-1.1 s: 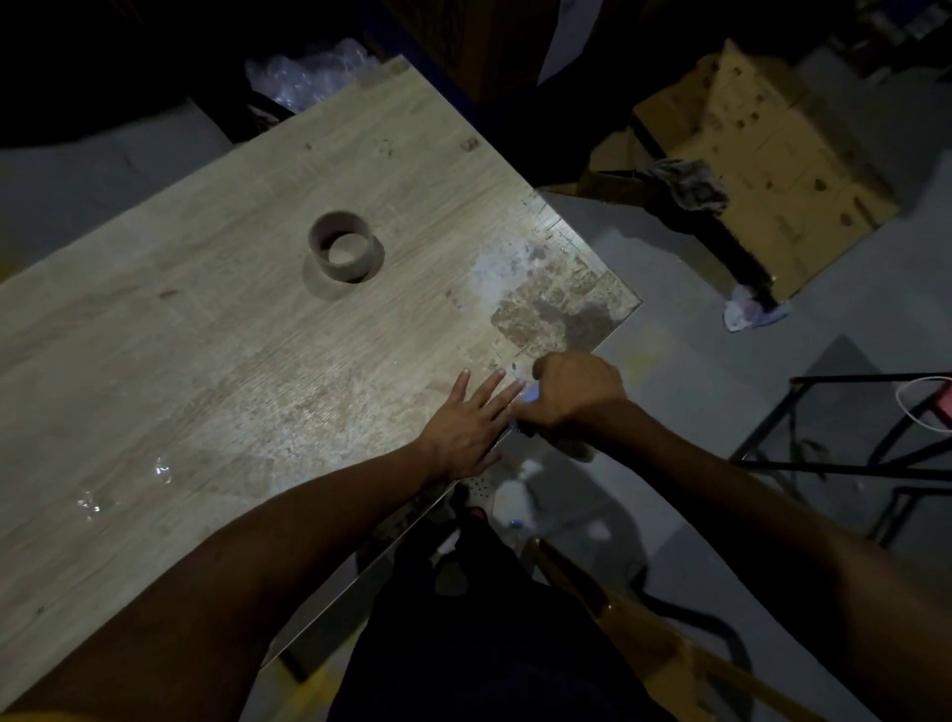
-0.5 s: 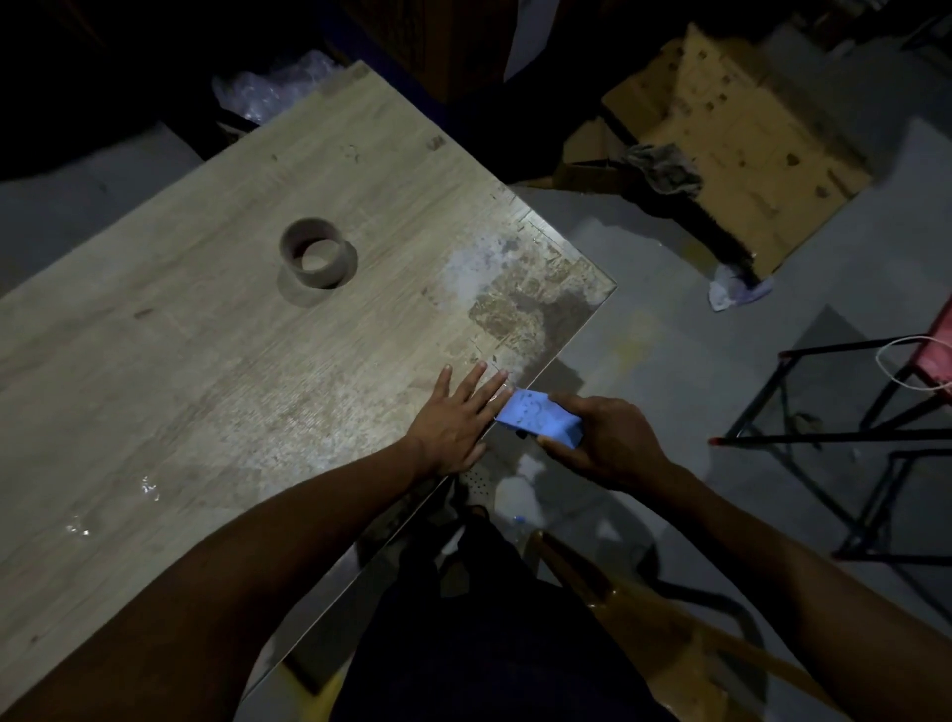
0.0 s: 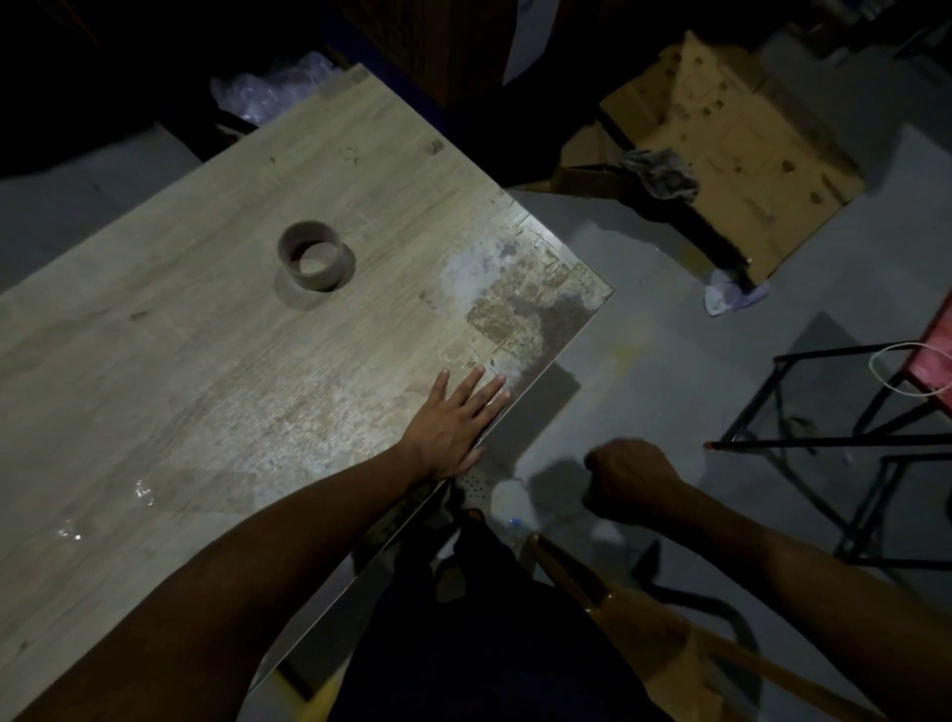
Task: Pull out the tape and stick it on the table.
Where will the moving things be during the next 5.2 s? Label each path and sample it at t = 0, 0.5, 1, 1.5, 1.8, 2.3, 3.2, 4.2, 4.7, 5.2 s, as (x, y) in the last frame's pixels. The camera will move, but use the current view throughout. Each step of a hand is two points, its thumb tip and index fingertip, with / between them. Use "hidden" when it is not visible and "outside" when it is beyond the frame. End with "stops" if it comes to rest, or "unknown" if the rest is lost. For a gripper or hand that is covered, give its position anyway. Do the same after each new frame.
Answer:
blue tape dispenser with clear tape roll: (562, 438) (582, 446) (521, 396) (407, 373) (350, 393) (285, 420) (239, 424) (248, 407) (224, 419) (217, 420)
left hand: (486, 451)/(503, 392) (497, 448)/(496, 386) (408, 369)/(417, 369) (326, 407)/(349, 402) (303, 442)/(308, 425) (255, 479)/(223, 446) (161, 460)/(159, 453) (186, 474)/(184, 463) (199, 482)/(191, 474) (192, 495)/(199, 482)
right hand: (583, 486)/(602, 480) (586, 441)/(581, 417) (529, 402)/(527, 368) (417, 337)/(411, 337) (363, 354)/(346, 369) (301, 380)/(282, 397) (238, 383)/(227, 416) (240, 365)/(257, 354) (235, 410)/(233, 393) (243, 478)/(212, 441)

